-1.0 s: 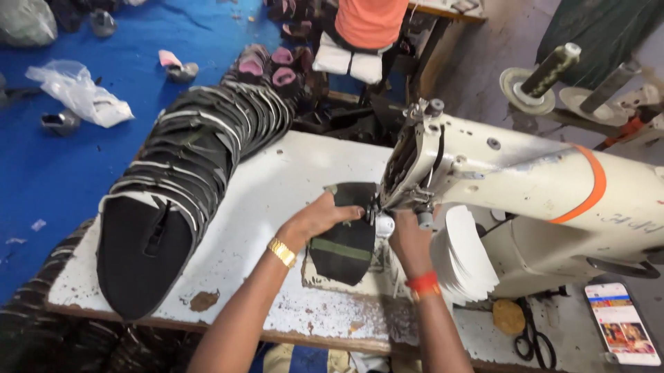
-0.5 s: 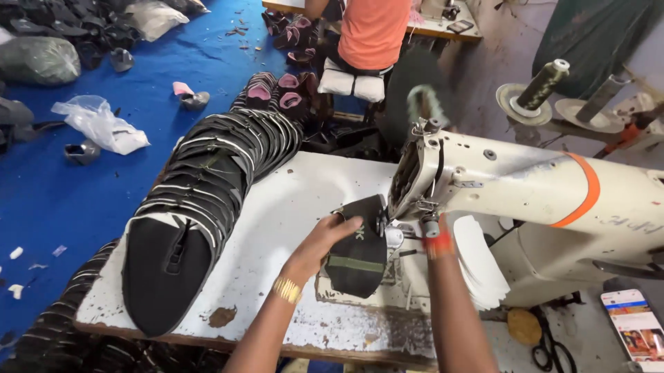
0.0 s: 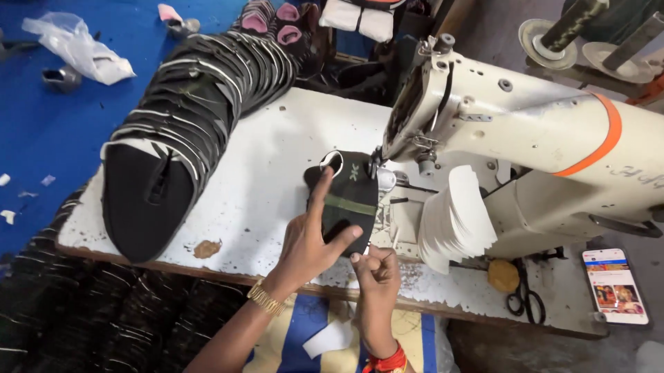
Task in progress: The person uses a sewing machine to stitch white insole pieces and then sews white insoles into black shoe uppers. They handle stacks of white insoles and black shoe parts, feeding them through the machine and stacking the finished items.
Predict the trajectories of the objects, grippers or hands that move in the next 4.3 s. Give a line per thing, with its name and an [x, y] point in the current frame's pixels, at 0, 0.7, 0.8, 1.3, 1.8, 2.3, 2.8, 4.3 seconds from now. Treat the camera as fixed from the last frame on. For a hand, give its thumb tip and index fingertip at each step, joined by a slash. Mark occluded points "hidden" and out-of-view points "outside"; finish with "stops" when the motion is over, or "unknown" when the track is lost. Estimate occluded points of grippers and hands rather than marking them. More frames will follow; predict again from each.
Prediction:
black shoe upper with green stripe: [345, 202] [349, 180] [355, 176] [363, 172] stops
black shoe upper with green stripe: [147, 202] [147, 202] [147, 202] [147, 202] [130, 218] [116, 204] [261, 263] [350, 225]
white insole piece: [470, 207] [470, 207] [470, 207] [467, 197] [446, 241] [333, 289] [308, 306] hidden
left hand: [355, 226]/[328, 172] [356, 177]/[340, 139] [362, 166]/[343, 128] [376, 146]/[372, 96] [141, 152]/[149, 169] [196, 203]/[187, 193] [240, 305]/[256, 307] [354, 217]/[354, 199]
right hand: [355, 260]/[367, 253] [354, 221]/[368, 202] [365, 221]/[377, 203] [462, 218]/[479, 210] [453, 253]/[456, 257] [353, 291]/[347, 285] [323, 299]/[318, 298] [360, 265]/[371, 230]

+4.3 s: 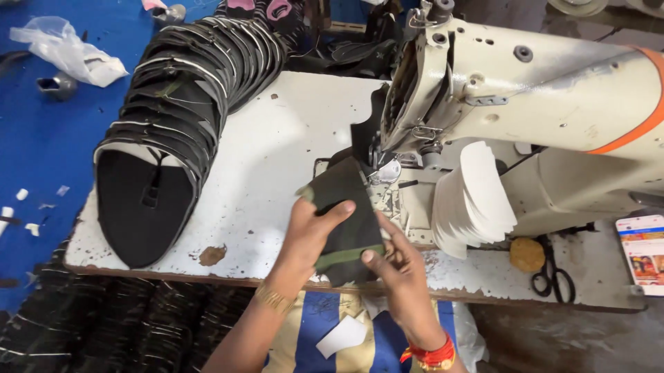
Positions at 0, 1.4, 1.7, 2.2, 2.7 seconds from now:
black shoe upper with green stripe: [344, 221] [344, 194] [344, 194] [339, 192] [344, 158]
left hand: [351, 206]/[351, 185] [343, 209]/[331, 166] [342, 221]/[305, 165] [335, 209]/[321, 160] [356, 137]/[327, 90]
right hand: [364, 256]/[374, 215] [414, 172]/[412, 178] [359, 250]/[365, 238] [347, 251]/[360, 226] [376, 210]/[385, 187]

